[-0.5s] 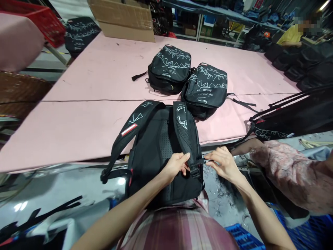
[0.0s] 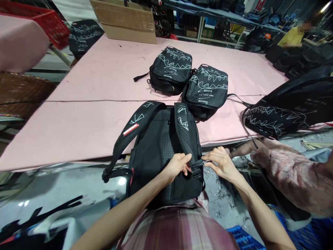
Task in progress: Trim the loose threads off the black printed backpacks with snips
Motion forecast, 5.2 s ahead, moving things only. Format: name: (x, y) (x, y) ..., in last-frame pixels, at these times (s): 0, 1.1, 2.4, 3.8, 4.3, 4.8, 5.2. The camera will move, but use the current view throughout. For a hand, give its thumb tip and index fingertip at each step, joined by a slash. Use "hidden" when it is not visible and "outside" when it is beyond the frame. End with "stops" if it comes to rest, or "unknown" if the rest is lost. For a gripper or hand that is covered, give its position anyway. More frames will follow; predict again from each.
thread snips: (200, 162) (201, 165) (202, 165) (203, 156) (197, 155) stops
left hand: (195, 154)/(190, 164) (195, 155)/(192, 166) (195, 157)/(190, 166) (186, 151)/(190, 146) stops
right hand: (204, 165)/(202, 161) (204, 168)/(202, 164) (205, 167)/(204, 162) (206, 158)/(204, 154) (200, 156)/(197, 154) (197, 157)/(196, 155) (200, 158)/(198, 156)

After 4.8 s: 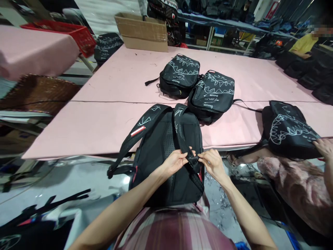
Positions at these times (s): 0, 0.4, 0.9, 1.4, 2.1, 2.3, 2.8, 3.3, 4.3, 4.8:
thread snips: (197, 158) (198, 159) (204, 155) (202, 161) (202, 162) (200, 162) (206, 160) (203, 160) (206, 160) (206, 157)
right hand: (199, 160)/(197, 157) (202, 161)/(199, 158) (205, 157)/(203, 155) (204, 165)/(202, 162) (204, 165)/(203, 162) (204, 166)/(203, 162) (204, 162)/(205, 159) (207, 155)/(203, 157) (207, 161)/(206, 161) (206, 158)/(205, 156)

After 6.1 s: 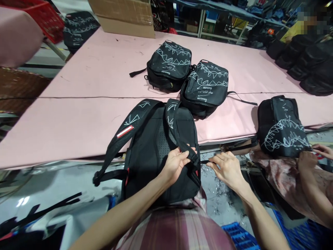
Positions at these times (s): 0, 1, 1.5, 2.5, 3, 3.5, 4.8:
thread snips: (206, 162) (204, 163) (203, 164) (200, 167) (204, 164) (199, 165) (200, 164)
left hand: (191, 151)/(190, 147) (187, 154)/(190, 148) (187, 154)/(189, 148) (195, 171)/(194, 170) (192, 165)/(191, 158) (191, 163)/(189, 158) (191, 163)/(189, 158)
right hand: (208, 162)/(210, 163) (205, 165)/(206, 164) (210, 162)/(208, 164) (202, 161)/(200, 162) (202, 166)/(202, 164) stops

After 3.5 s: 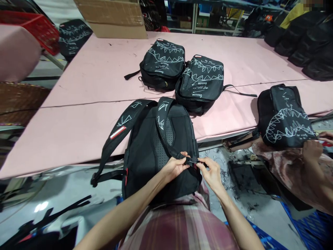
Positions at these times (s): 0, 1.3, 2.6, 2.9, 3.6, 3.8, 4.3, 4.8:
black printed backpack: (158, 153) (158, 153) (161, 153) (163, 152) (168, 153) (168, 154) (169, 154) (171, 155)
thread snips: (196, 161) (197, 160) (201, 164) (214, 157) (217, 163) (218, 163) (219, 162) (224, 159)
left hand: (187, 160)/(186, 155) (188, 159)/(185, 155) (194, 159)/(190, 161) (204, 142)/(200, 153) (205, 146)/(196, 156) (203, 146)/(196, 156) (208, 151)/(206, 158) (214, 157)/(208, 163)
right hand: (198, 163)/(196, 162) (199, 162)/(197, 161) (195, 164)/(193, 161) (207, 158)/(203, 161) (207, 167)/(208, 168) (207, 165)/(207, 164) (207, 166)/(209, 162) (215, 158)/(213, 159)

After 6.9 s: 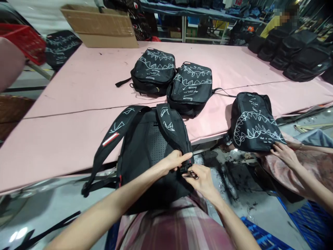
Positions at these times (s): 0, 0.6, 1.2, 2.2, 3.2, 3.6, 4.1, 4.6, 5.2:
black printed backpack: (154, 158) (151, 156) (152, 156) (154, 156) (154, 159) (155, 160) (151, 161) (149, 166) (149, 166)
thread snips: (191, 174) (191, 160) (189, 160) (194, 156) (190, 156) (199, 173) (205, 171) (215, 169) (212, 168)
left hand: (193, 155)/(186, 163) (182, 147)/(184, 147) (178, 148)/(180, 148) (178, 150)/(180, 150) (179, 149)/(182, 148) (180, 142)/(179, 143) (173, 143)/(169, 145) (196, 187)/(196, 188) (196, 170)/(194, 172)
right hand: (184, 175)/(187, 177) (191, 164)/(191, 156) (192, 162)/(190, 159) (191, 157)/(190, 156) (195, 157)/(192, 157) (194, 172)/(193, 172) (226, 188)/(222, 185) (207, 164)/(201, 163) (209, 170)/(214, 158)

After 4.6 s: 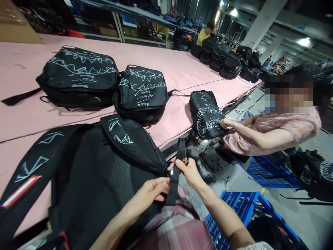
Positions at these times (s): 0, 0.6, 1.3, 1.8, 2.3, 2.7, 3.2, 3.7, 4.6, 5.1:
black printed backpack: (107, 191) (106, 191) (108, 184) (110, 181) (110, 180) (110, 180) (109, 180) (111, 178) stops
thread snips: (185, 160) (182, 161) (174, 165) (169, 163) (167, 164) (171, 158) (167, 158) (171, 156) (170, 155) (168, 160)
left hand: (171, 184)/(173, 185) (167, 169)/(166, 172) (166, 166)/(169, 167) (156, 160)/(155, 161) (154, 163)/(154, 167) (154, 168)/(155, 160) (148, 170)/(150, 166) (149, 167)/(152, 167) (148, 168)/(154, 168) (142, 165)/(147, 168)
right hand: (176, 159)/(171, 161) (180, 164)/(182, 152) (179, 167)/(177, 163) (174, 167)/(172, 162) (171, 166)/(170, 162) (172, 161)/(170, 159) (156, 161)/(164, 167) (160, 160)/(167, 166) (161, 159)/(169, 164) (161, 165)/(163, 158)

